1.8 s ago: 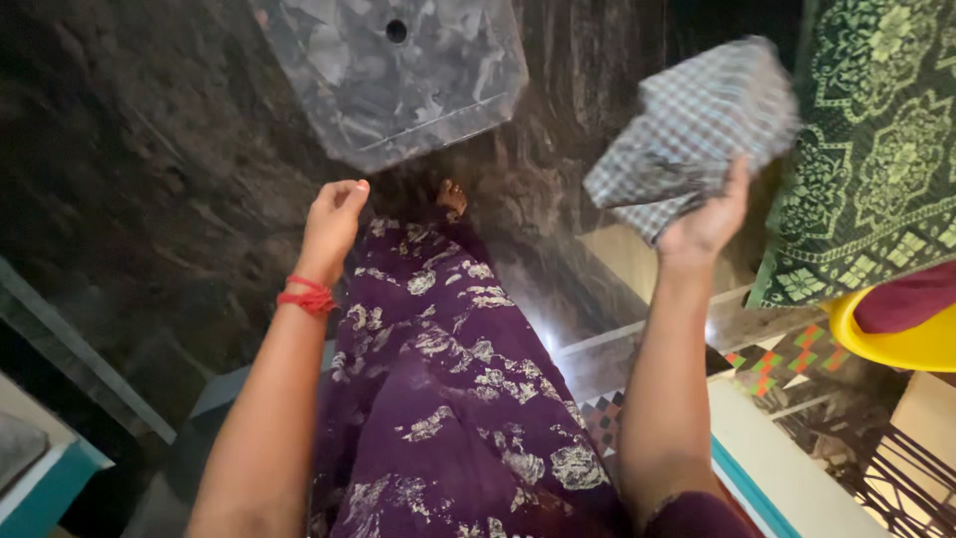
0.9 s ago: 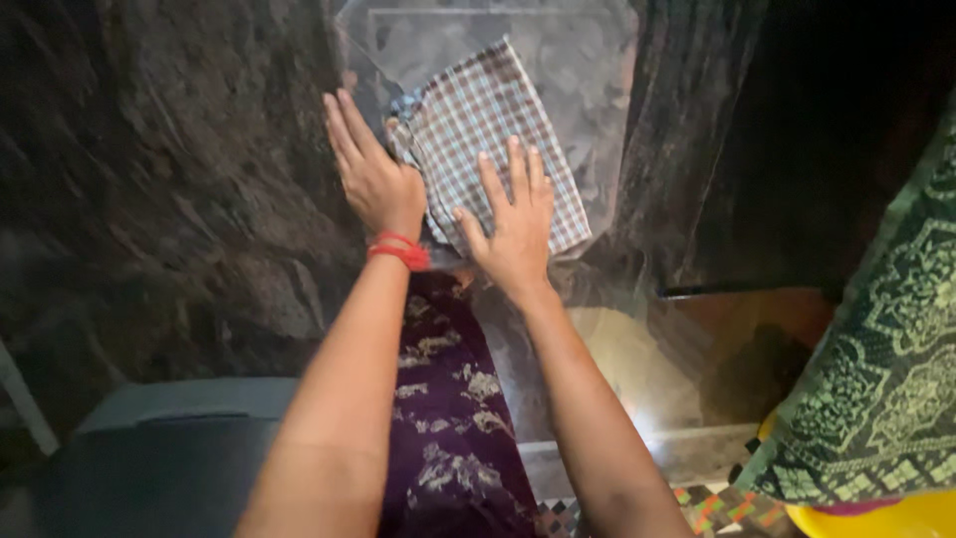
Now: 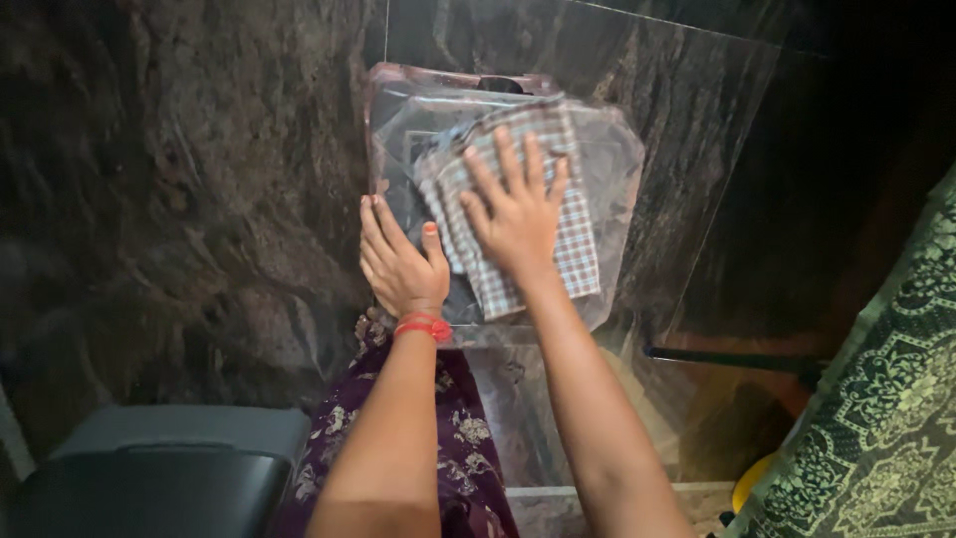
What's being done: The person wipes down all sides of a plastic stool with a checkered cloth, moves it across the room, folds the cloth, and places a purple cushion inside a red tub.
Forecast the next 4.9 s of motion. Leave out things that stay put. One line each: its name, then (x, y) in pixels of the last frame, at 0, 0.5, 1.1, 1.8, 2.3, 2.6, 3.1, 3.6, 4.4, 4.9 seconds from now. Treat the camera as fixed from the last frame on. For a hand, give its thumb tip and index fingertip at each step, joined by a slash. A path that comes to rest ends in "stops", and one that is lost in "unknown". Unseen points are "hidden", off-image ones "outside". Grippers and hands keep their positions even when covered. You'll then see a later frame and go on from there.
checkered cloth: (511, 203) (564, 229) (510, 297) (457, 153) (406, 195) (413, 240) (445, 285) (451, 315) (524, 287) (588, 199)
left hand: (427, 221)/(373, 196) (433, 217)/(372, 194) (425, 215)/(371, 193) (420, 228)/(370, 198) (394, 256)/(332, 213) (366, 260)/(307, 216) (522, 188)/(476, 110) (518, 204)/(472, 110) (494, 196)/(475, 116) (500, 188)/(435, 117)
right hand: (464, 194)/(470, 152) (534, 197)/(574, 164) (481, 278)/(511, 242) (414, 136)/(440, 85) (359, 210)/(379, 153) (368, 241)/(395, 190) (368, 254)/(414, 210) (391, 353)/(409, 299) (481, 291)/(505, 250) (566, 165)/(605, 132)

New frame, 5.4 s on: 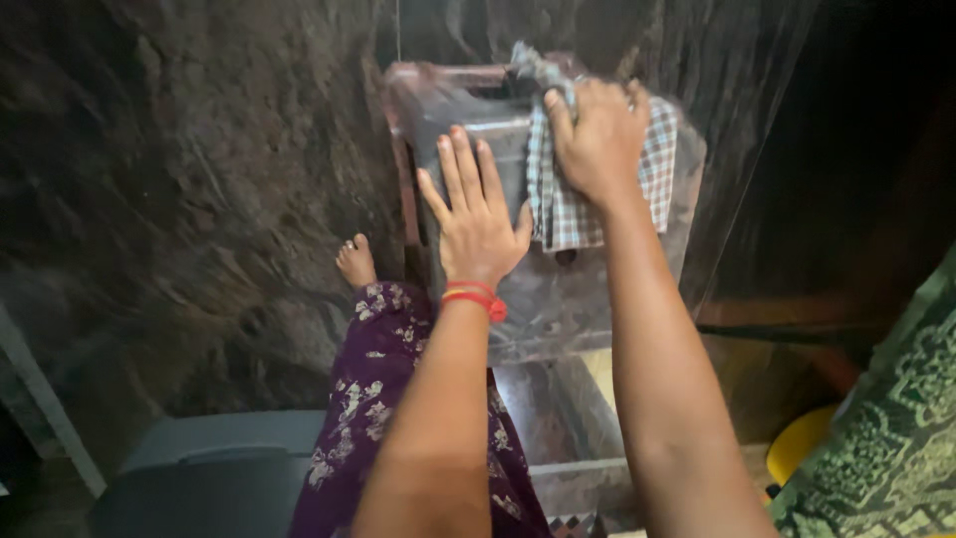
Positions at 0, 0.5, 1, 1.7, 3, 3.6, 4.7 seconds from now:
checkered cloth: (597, 157) (516, 141) (485, 129) (576, 145) (646, 183) (634, 189) (605, 313)
left hand: (530, 206)/(473, 140) (525, 216)/(457, 157) (536, 208)/(492, 157) (524, 205)/(514, 143) (529, 195)/(502, 139) stops
right hand: (548, 94)/(571, 95) (432, 129)/(431, 112) (407, 144)/(401, 131) (523, 134)/(527, 104) (622, 149)/(652, 112) (614, 131)/(642, 100) (578, 294)/(611, 271)

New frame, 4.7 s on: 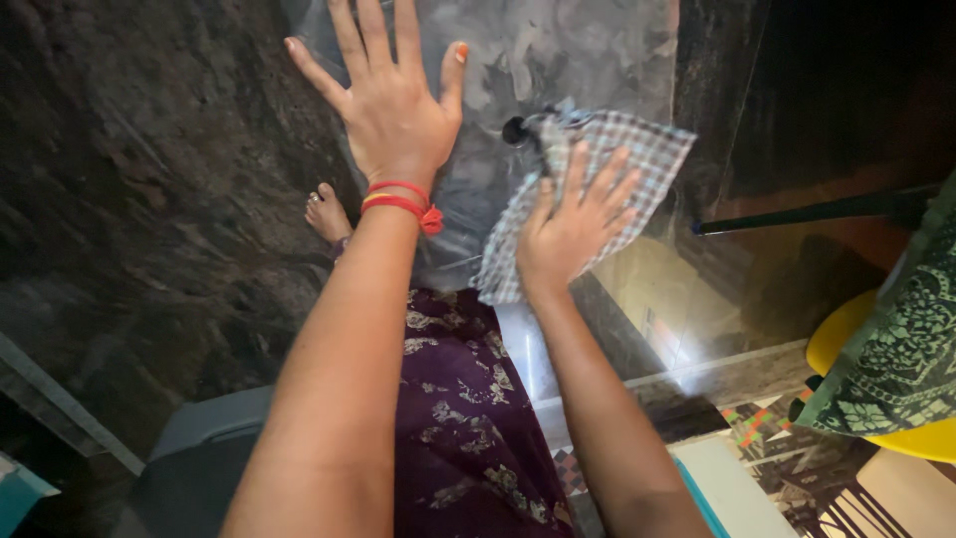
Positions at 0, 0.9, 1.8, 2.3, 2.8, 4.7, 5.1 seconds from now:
checkered cloth: (583, 197) (516, 184) (518, 180) (548, 83) hidden (603, 193) (602, 194)
left hand: (456, 45)/outside (453, 44)/outside (455, 44)/outside (456, 42)/outside (451, 46)/outside (445, 112)/(419, 83) (460, 161)/(413, 109)
right hand: (546, 180)/(582, 144) (442, 197)/(420, 164) (468, 170)/(491, 118) (491, 27)/outside unknown

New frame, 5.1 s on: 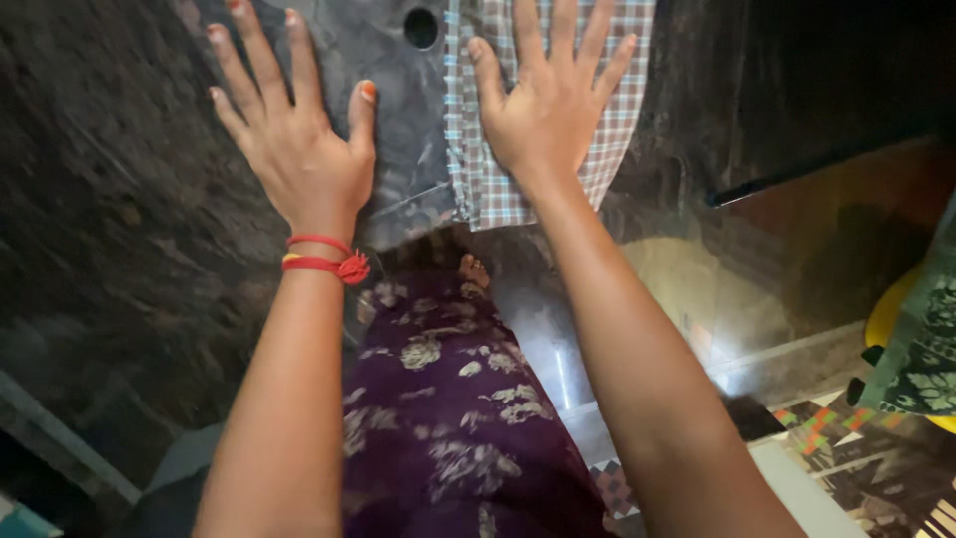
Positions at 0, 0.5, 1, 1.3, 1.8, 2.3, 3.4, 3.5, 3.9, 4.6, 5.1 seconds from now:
checkered cloth: (545, 105) (551, 73) (542, 96) (551, 75) (479, 146) (422, 167) (439, 119) (434, 115) (429, 112) (457, 61) (392, 104)
grey-brown plastic stool: (421, 57) (421, 57) (421, 57) (421, 57) (417, 33) (425, 7) outside outside outside outside outside
left hand: (364, 80)/(290, 11) (370, 84)/(294, 15) (376, 105)/(304, 24) (390, 94)/(329, 16) (385, 75)/(350, 10) (389, 35)/outside (440, 104)/outside (444, 95)/outside (430, 56)/outside (329, 51)/outside (332, 46)/outside
right hand: (477, 44)/outside (479, 51)/outside (486, 55)/outside (499, 39)/outside (437, 128)/(447, 101) (385, 180)/(390, 161) (368, 114)/(403, 109) (374, 106)/(428, 106) (359, 130)/(431, 73) (423, 100)/(426, 48) (403, 109)/(428, 24)

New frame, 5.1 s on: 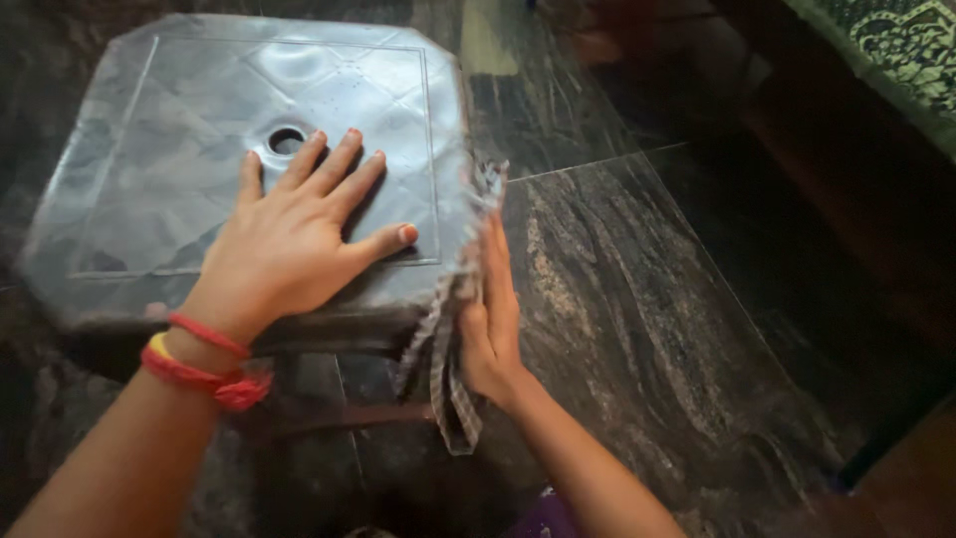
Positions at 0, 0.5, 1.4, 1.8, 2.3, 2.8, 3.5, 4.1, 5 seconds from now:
checkered cloth: (459, 306) (454, 264) (469, 352) (476, 333) (472, 348) (459, 381) (469, 401) (459, 391) (448, 234)
left hand: (406, 240)/(372, 155) (403, 235)/(367, 158) (405, 208)/(357, 136) (403, 206)/(357, 134) (387, 214)/(355, 192) (443, 255)/(407, 218) (446, 259)/(412, 219) (446, 258)/(417, 223) (410, 259)/(389, 232)
right hand: (473, 301)/(493, 231) (452, 228)/(467, 166) (455, 362)/(475, 333) (453, 352)/(473, 324) (443, 372)/(480, 340) (488, 354)/(468, 341) (478, 358)/(469, 358) (472, 365)/(460, 365) (447, 284)/(458, 230)

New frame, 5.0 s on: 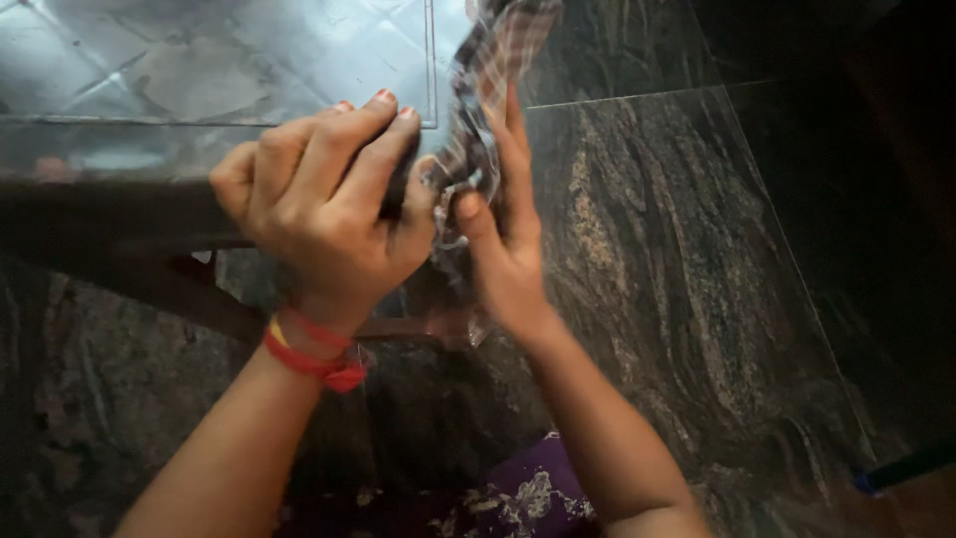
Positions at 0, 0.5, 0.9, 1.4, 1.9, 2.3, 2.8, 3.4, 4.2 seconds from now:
checkered cloth: (478, 134) (426, 223) (441, 81) (439, 31) (422, 80) (398, 283) (455, 237) (453, 176) (453, 180)
grey-brown plastic stool: (239, 82) (142, 83) (112, 34) (82, 33) stops
left hand: (422, 159)/(397, 119) (191, 251)/(182, 207) (340, 60)/outside (343, 73)/outside (345, 75)/outside (347, 68)/outside (349, 86)/(290, 47) (362, 83)/outside (358, 90)/(279, 1)
right hand: (469, 203)/(493, 131) (459, 245)/(457, 217) (454, 114)/(470, 73) (430, 9)/outside (387, 115)/(410, 68) (375, 348)/(376, 300) (492, 233)/(493, 219) (450, 157)/(445, 145) (444, 115)/(429, 119)

